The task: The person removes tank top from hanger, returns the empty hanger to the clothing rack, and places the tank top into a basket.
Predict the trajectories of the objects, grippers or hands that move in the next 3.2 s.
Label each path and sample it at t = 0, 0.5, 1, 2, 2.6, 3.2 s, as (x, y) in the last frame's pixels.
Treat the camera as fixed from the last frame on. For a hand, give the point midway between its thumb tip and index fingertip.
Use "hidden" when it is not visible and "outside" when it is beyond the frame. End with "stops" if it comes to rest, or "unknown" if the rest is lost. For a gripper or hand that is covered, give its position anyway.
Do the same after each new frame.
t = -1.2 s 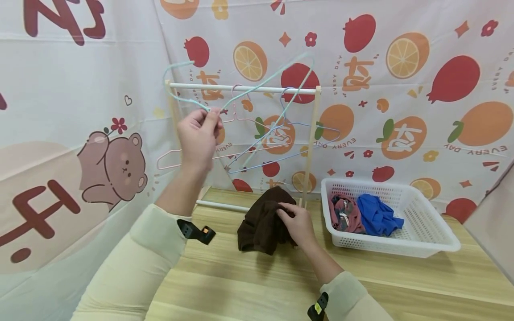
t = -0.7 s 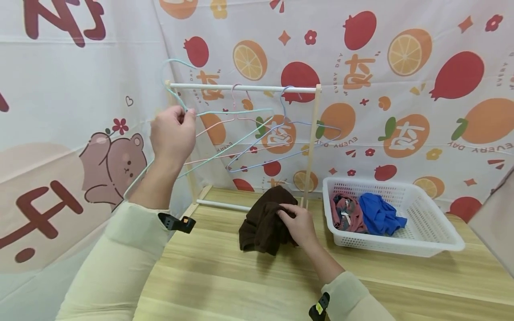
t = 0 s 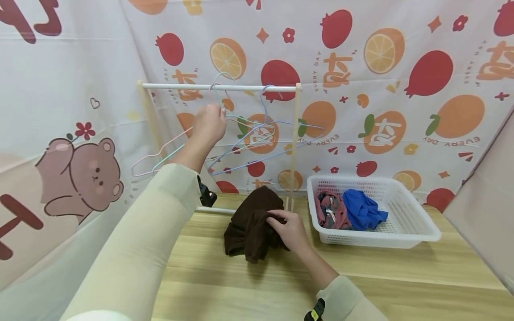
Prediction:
mint green hanger: (220, 139) (227, 143) (234, 148) stops
dark brown tank top: (255, 223) (255, 221) (257, 226) (271, 225) (268, 226) (266, 214)
left hand: (209, 113) (217, 124) (226, 142) (260, 228) (265, 225) (246, 195)
right hand: (252, 217) (257, 210) (268, 208) (284, 205) (261, 218) (272, 219)

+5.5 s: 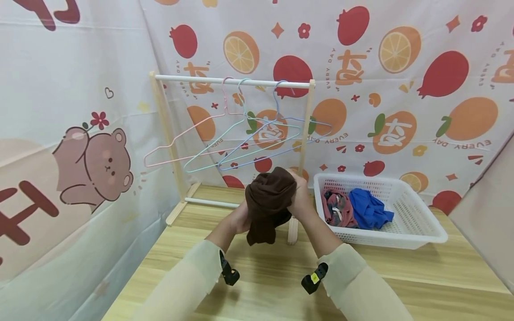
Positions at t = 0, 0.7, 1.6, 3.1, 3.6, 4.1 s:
dark brown tank top: (269, 202) (267, 207) (276, 206) (392, 187) (391, 207) hidden
left hand: (251, 196) (259, 202) (265, 203) (343, 230) (335, 233) unknown
right hand: (261, 181) (253, 192) (272, 195) (386, 175) (380, 194) unknown

